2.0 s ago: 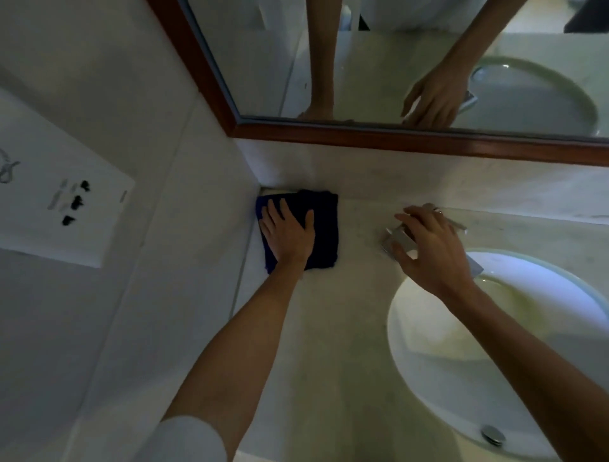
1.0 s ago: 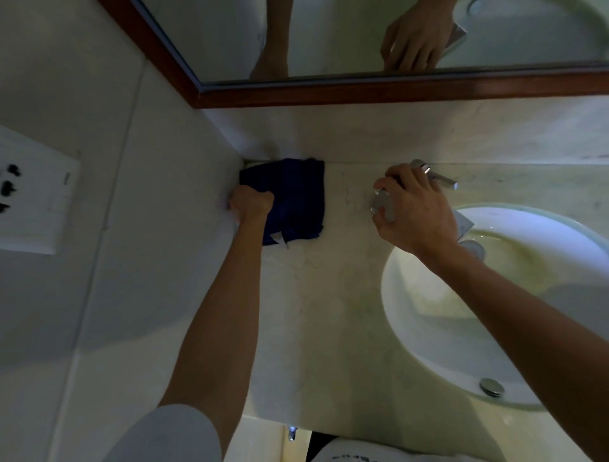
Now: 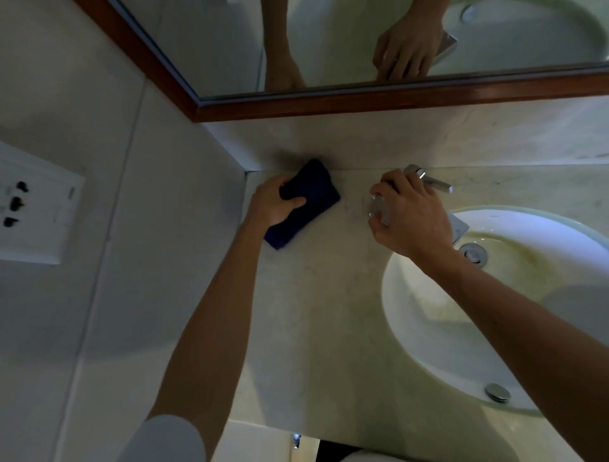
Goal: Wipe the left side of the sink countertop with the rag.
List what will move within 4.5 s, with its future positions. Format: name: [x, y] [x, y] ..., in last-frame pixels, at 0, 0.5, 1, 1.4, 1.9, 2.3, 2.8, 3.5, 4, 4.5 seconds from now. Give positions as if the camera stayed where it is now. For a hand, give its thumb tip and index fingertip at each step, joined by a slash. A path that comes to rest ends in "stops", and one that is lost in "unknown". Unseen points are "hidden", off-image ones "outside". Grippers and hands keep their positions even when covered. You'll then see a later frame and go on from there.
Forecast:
dark blue rag: [303, 202] [278, 187] [275, 239] [268, 304] [267, 348] [317, 353] [434, 330] [324, 187] [348, 244] [335, 260]
left hand: [305, 199]/[292, 182] [276, 182]/[268, 176] [280, 237]/[262, 232] [272, 304]/[250, 288] [273, 345]/[242, 323] [333, 344]/[286, 343] [440, 332]/[413, 312] [329, 195]/[327, 167] [367, 255]/[348, 232] [340, 259]/[317, 244]
right hand: [380, 218]/[378, 196] [381, 219]/[380, 197] [384, 222]/[380, 191] [389, 235]/[382, 185] [385, 237]/[383, 189] [384, 240]/[384, 193] [385, 241]/[384, 194] [379, 238]/[379, 188] stops

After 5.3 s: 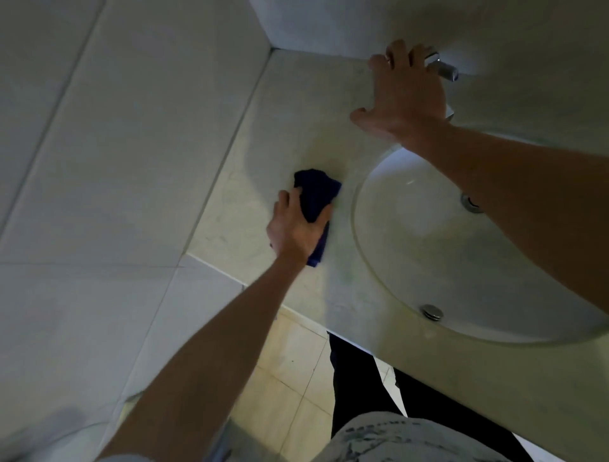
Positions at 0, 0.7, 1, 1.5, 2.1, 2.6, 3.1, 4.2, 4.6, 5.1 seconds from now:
dark blue rag: [315, 210] [235, 238] [274, 275] [451, 285] [273, 251] [347, 232] [269, 202] [300, 87] [284, 47] [295, 77]
left hand: [329, 206]/[300, 195] [245, 228]/[223, 219] [285, 264]/[261, 265] [464, 275]/[434, 259] [282, 240]/[257, 242] [345, 213]/[354, 213] [281, 197]/[283, 202] [320, 111]/[288, 83] [291, 70]/[274, 52] [304, 92]/[288, 71]
right hand: [358, 116]/[380, 67] [360, 117]/[382, 69] [360, 119]/[381, 73] [373, 117]/[382, 66] [363, 115]/[378, 72] [369, 109]/[380, 69] [369, 112]/[377, 71] [375, 108]/[379, 69] stops

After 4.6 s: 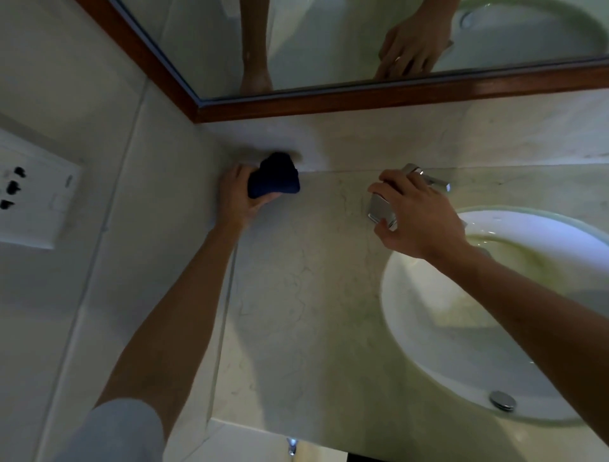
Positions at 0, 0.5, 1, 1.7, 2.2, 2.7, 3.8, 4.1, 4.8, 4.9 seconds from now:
dark blue rag: [266, 178] [280, 198] [267, 271] [378, 375] [321, 296] [296, 194] [324, 178] [335, 192] [383, 315] [331, 295]
left hand: [280, 197]/[256, 183] [294, 211]/[269, 192] [281, 286]/[254, 273] [406, 386]/[368, 391] [331, 306]/[310, 305] [309, 201]/[283, 188] [328, 189]/[313, 175] [337, 203]/[328, 181] [384, 334]/[366, 313] [333, 314]/[316, 299]

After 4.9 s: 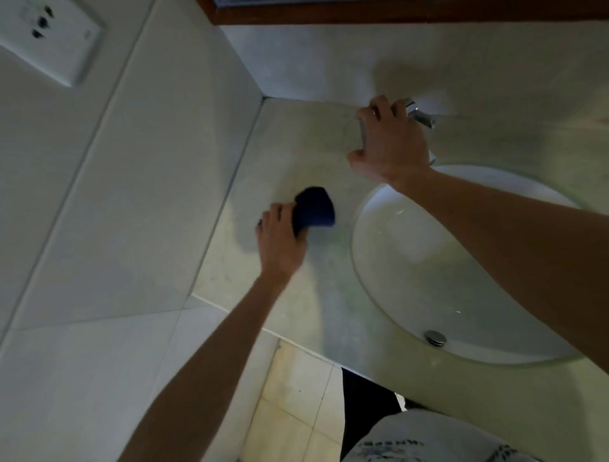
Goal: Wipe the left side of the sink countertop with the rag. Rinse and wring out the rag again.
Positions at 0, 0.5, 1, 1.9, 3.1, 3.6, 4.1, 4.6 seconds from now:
dark blue rag: [305, 211] [278, 256] [328, 276] [396, 320] [419, 188] [413, 194] [418, 208] [419, 197]
left hand: [302, 227]/[292, 212] [294, 250]/[265, 249] [334, 261]/[315, 273] [405, 314]/[377, 311] [437, 202]/[421, 198] [423, 200]/[411, 185] [433, 219]/[418, 195] [447, 207]/[426, 187]
right hand: [360, 156]/[365, 122] [358, 157]/[366, 121] [357, 158]/[367, 122] [356, 155]/[366, 121] [426, 119]/[428, 116] [468, 114]/[456, 124] [438, 183]/[406, 189] [406, 201]/[411, 189]

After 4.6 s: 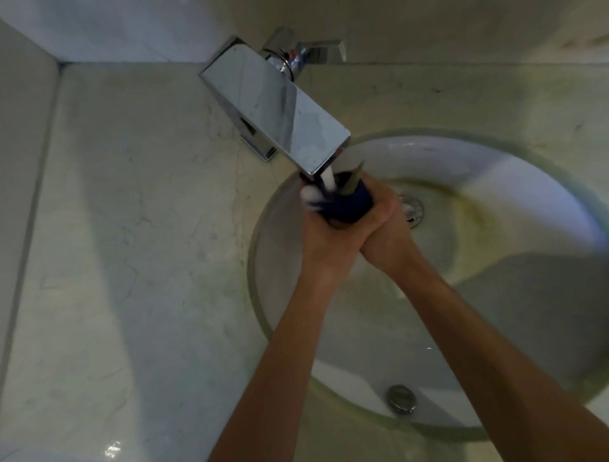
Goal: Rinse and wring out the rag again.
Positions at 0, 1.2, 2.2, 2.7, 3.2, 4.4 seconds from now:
dark blue rag: [341, 197] [361, 209] [337, 203] [400, 247] [441, 259] [504, 308]
chrome faucet lever: [324, 52] [324, 52] [326, 50] [328, 66] stops
left hand: [384, 207]/[348, 179] [377, 244]/[339, 196] [361, 196]/[343, 189] [420, 218]/[404, 201] [460, 157]/[463, 144] [481, 212]/[500, 206]
right hand: [324, 208]/[327, 187] [342, 189]/[355, 166] [342, 103]/[338, 35] [409, 157]/[389, 203] [434, 270]/[423, 279] [553, 290]/[428, 305]

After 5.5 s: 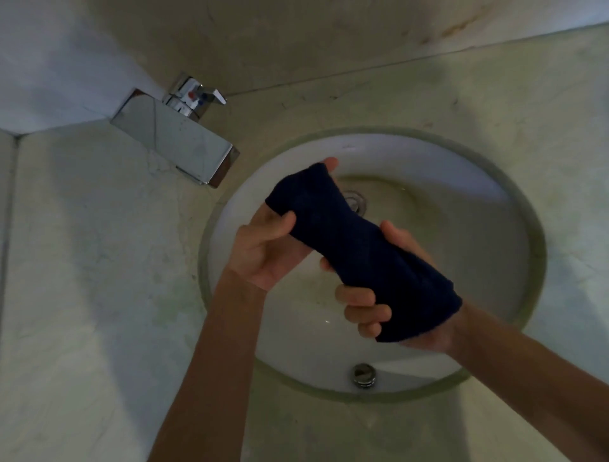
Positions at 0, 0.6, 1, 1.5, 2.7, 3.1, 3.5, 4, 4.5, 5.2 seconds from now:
dark blue rag: [364, 255] [368, 259] [348, 270] [339, 273] [365, 236] [361, 256] [383, 247] [415, 228] [525, 249] hidden
left hand: [313, 209]/[340, 177] [362, 188]/[375, 180] [344, 229]/[340, 236] [344, 223]/[334, 237] [368, 176]/[371, 192] [360, 220]/[335, 204] [319, 195]/[287, 202] [433, 180]/[405, 190] [477, 227]/[418, 219] [270, 280]/[41, 56]
right hand: [365, 230]/[312, 272] [356, 273]/[342, 279] [340, 281]/[352, 273] [339, 290]/[349, 272] [351, 278]/[343, 273] [356, 276]/[372, 261] [381, 274]/[401, 252] [416, 271]/[401, 211] outside/[580, 123] unknown

